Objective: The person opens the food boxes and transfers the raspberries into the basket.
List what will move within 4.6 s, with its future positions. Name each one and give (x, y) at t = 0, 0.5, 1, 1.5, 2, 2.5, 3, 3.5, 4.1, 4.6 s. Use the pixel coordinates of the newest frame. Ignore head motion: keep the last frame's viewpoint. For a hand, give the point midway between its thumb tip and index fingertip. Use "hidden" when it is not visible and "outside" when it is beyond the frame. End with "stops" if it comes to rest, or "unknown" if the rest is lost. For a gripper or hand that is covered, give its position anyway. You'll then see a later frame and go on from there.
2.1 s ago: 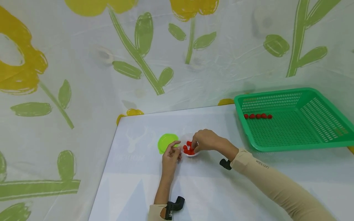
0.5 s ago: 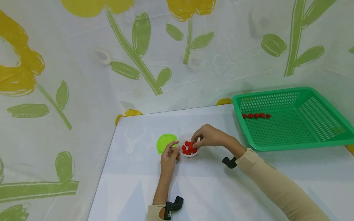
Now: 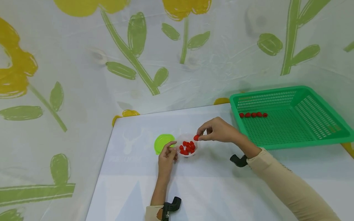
red raspberry: (196, 138) (215, 128) (235, 119) (252, 112) (264, 106) (271, 105) (272, 106) (271, 110) (270, 113) (271, 114)
right hand: (197, 140) (216, 131) (237, 120) (253, 112) (267, 106) (272, 106) (273, 107) (273, 111) (272, 114) (272, 110)

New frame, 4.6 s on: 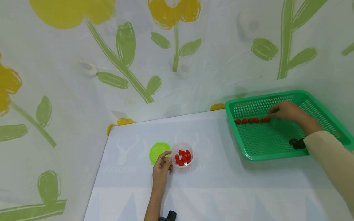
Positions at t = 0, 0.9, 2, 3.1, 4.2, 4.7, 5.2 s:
red raspberry: hidden hidden hidden hidden (180, 152) (185, 151) (193, 149)
right hand: (269, 116) (236, 125) (192, 153) (181, 154) (181, 153) (186, 152) (195, 150)

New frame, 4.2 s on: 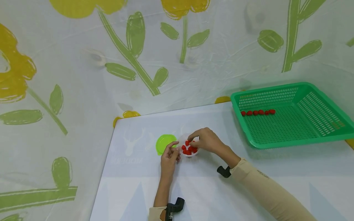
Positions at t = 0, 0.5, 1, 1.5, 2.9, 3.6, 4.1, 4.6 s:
red raspberry: (188, 143) (193, 141) (201, 138) (219, 129) (273, 97) (277, 105) (277, 109) (276, 109)
right hand: (188, 144) (193, 142) (203, 139) (221, 130) (275, 96) (280, 104) (280, 107) (279, 107)

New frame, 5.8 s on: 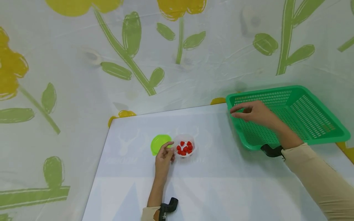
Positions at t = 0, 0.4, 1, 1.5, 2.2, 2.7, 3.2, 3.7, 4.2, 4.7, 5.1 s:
red raspberry: hidden hidden hidden hidden hidden (184, 148) (184, 147) (185, 145) (187, 145) (199, 139) (215, 131)
right hand: (231, 115) (212, 129) (194, 142) (187, 145) (185, 149) (183, 151) (184, 149) (184, 147) (187, 146) (199, 139) (217, 131)

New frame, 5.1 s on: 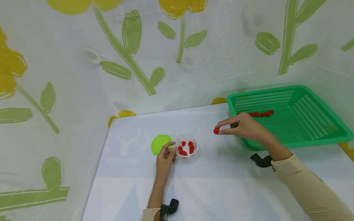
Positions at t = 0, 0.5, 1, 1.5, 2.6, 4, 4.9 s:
red raspberry: (216, 131) (235, 121) (247, 115) (251, 111) (241, 114) (241, 120) (242, 122)
right hand: (218, 132) (238, 122) (248, 115) (252, 111) (243, 114) (239, 120) (243, 110)

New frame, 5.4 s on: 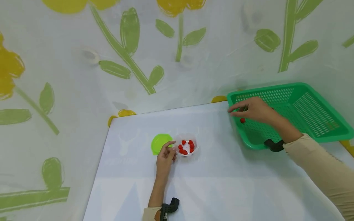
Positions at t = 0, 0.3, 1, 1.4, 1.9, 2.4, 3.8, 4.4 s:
right hand: (229, 115) (221, 121) (196, 140) (189, 144) (186, 148) (186, 151) stops

